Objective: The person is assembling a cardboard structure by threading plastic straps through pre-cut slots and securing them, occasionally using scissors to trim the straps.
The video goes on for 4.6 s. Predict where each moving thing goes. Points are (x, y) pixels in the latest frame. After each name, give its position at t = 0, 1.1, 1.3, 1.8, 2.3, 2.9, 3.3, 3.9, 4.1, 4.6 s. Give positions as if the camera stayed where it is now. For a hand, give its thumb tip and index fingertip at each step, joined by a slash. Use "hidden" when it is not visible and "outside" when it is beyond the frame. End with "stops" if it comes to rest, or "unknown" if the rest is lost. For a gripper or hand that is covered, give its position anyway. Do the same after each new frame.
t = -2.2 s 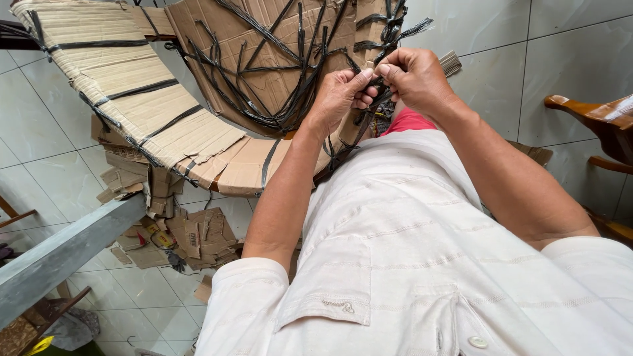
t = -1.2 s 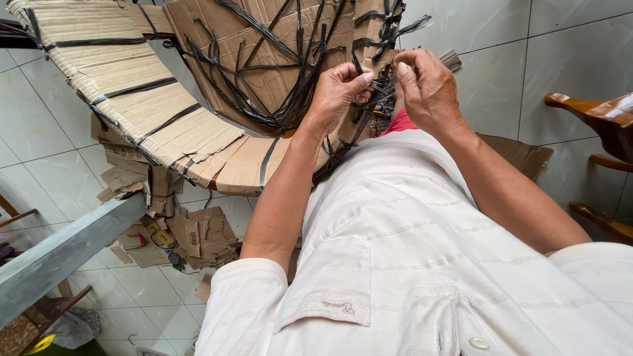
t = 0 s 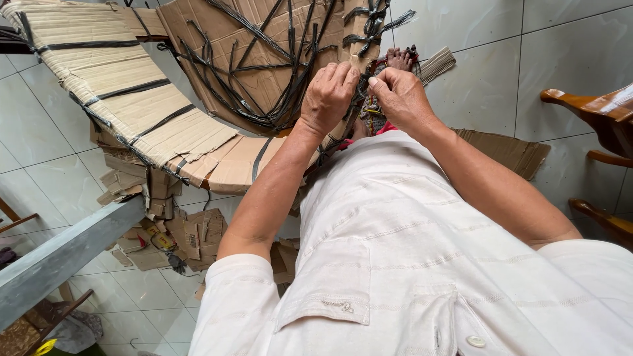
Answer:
black plastic strap: (364, 79) (359, 72) (357, 71) (359, 79) (358, 74) (363, 68) (357, 61) (357, 67) (361, 66) (361, 71)
left hand: (347, 71)/(355, 63) (354, 70)/(355, 64) (354, 70)/(353, 66) (354, 73)/(344, 79) (330, 73)/(329, 83) (360, 64)/(360, 61) (362, 62)/(365, 60) (357, 60)/(360, 64) (362, 62)/(362, 65) (361, 70)/(356, 62)
right hand: (373, 81)/(372, 95) (364, 65)/(360, 69) (371, 68)/(360, 71) (369, 64)/(372, 72) (384, 71)/(385, 79) (367, 64)/(372, 65) (362, 58)/(361, 54) (365, 67)/(370, 65) (366, 61)/(369, 65) (367, 77)/(369, 79)

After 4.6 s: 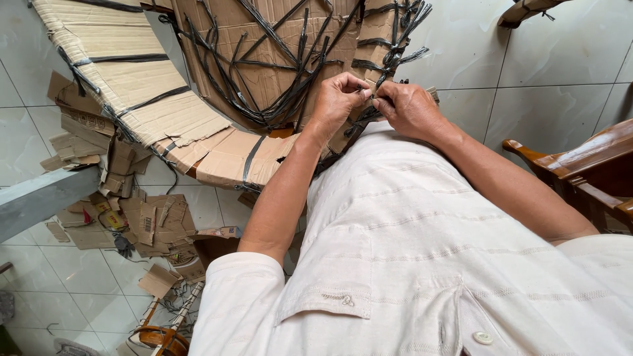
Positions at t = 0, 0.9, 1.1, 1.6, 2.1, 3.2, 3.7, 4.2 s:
black plastic strap: (373, 94) (372, 86) (372, 85) (367, 97) (367, 95) (361, 87) (363, 88) (361, 93)
left hand: (373, 93)/(370, 84) (368, 87)/(366, 89) (369, 84)/(361, 92) (364, 88)/(355, 92) (361, 90)/(355, 85) (367, 91)/(362, 84) (356, 89)/(361, 85) (351, 89)/(353, 90)
right hand: (377, 100)/(378, 103) (376, 75)/(384, 83) (376, 73)/(383, 81) (370, 102)/(373, 105) (373, 99)/(378, 102) (370, 82)/(362, 81) (367, 83)/(363, 80) (376, 92)/(373, 83)

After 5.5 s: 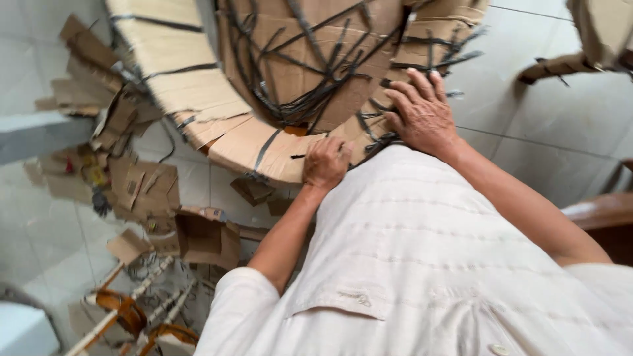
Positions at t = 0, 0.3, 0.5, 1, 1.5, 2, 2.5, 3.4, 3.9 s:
cardboard-wrapped chair: (282, 74) (289, 82) (293, 84) (300, 89) (293, 97) (287, 106) (289, 108) (280, 103) (253, 129)
left hand: (352, 146)/(344, 147) (359, 144)/(348, 139) (361, 144)/(348, 138) (356, 141)/(344, 142) (355, 142)/(343, 139) (271, 141)/(275, 139) (264, 134)/(262, 145) (262, 134)/(260, 143) (258, 141)/(259, 148)
right hand: (387, 112)/(388, 91) (395, 107)/(395, 85) (388, 81)/(391, 60) (383, 80)/(389, 74) (379, 78)/(387, 77) (388, 72)/(396, 75) (389, 71)/(396, 78) (390, 74)/(393, 71) (326, 116)/(324, 103)

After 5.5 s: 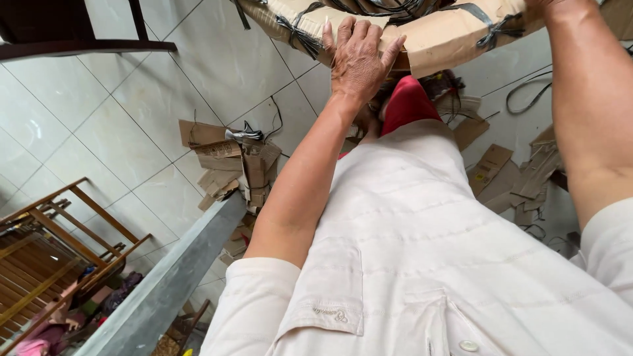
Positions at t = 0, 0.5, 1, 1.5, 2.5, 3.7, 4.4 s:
cardboard-wrapped chair: (396, 15) (394, 21) outside outside outside outside outside
left hand: (401, 41)/(377, 41) (399, 41)/(377, 40) (386, 46)/(372, 49) (381, 43)/(368, 41) outside outside outside

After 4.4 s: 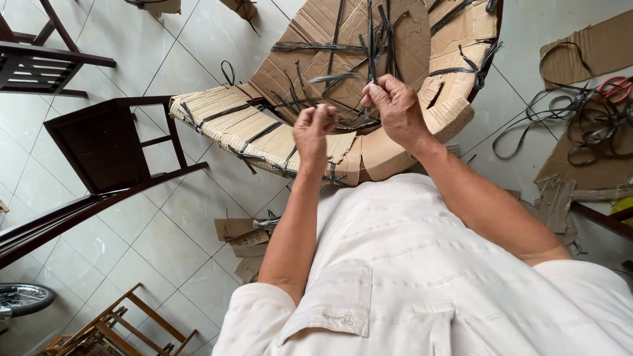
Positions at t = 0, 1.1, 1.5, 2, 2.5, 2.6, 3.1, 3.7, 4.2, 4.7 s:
black plastic strap: (356, 101) (370, 99) (376, 88) (401, 118) (390, 114) (389, 125) (348, 133) (365, 141) (388, 125) (329, 144)
left hand: (323, 107)/(325, 106) (270, 87)/(279, 79) (289, 92)/(293, 86) (425, 140)/(432, 114) (328, 110)/(329, 118) (323, 120)/(320, 130) (316, 138)/(309, 107) (370, 143)/(369, 105) (340, 139)/(344, 138) (365, 141)/(364, 145)
right hand: (372, 85)/(364, 92) (474, 101)/(469, 124) (481, 99)/(474, 117) (439, 137)/(430, 137) (455, 118)/(450, 132) (451, 120)/(447, 133) (393, 144)/(390, 161) (387, 142)/(385, 157) (451, 105)/(444, 117) (471, 158)/(462, 161)

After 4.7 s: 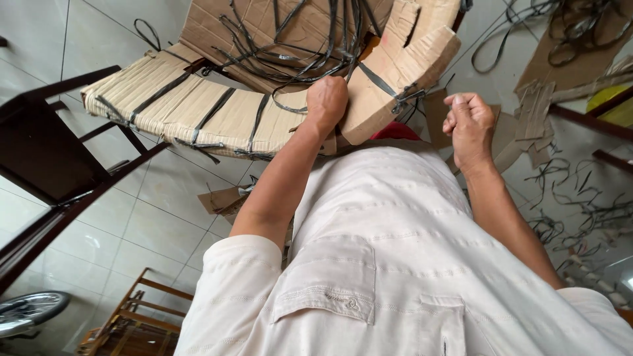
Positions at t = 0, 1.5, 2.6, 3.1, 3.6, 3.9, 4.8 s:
black plastic strap: (297, 99) (334, 88) (347, 119) (361, 112) (363, 113) (378, 103) (384, 107)
left hand: (337, 88)/(336, 92) (373, 51)/(359, 68) (326, 119)/(313, 127) (402, 170)/(396, 165) (426, 170)/(406, 173) (379, 102)/(381, 102) (376, 112)/(375, 108)
right hand: (460, 96)/(449, 101) (382, 125)/(380, 114) (388, 137)/(393, 146) (371, 136)/(372, 135) (372, 139)/(367, 121) (372, 116)/(373, 131) (389, 116)/(388, 131)

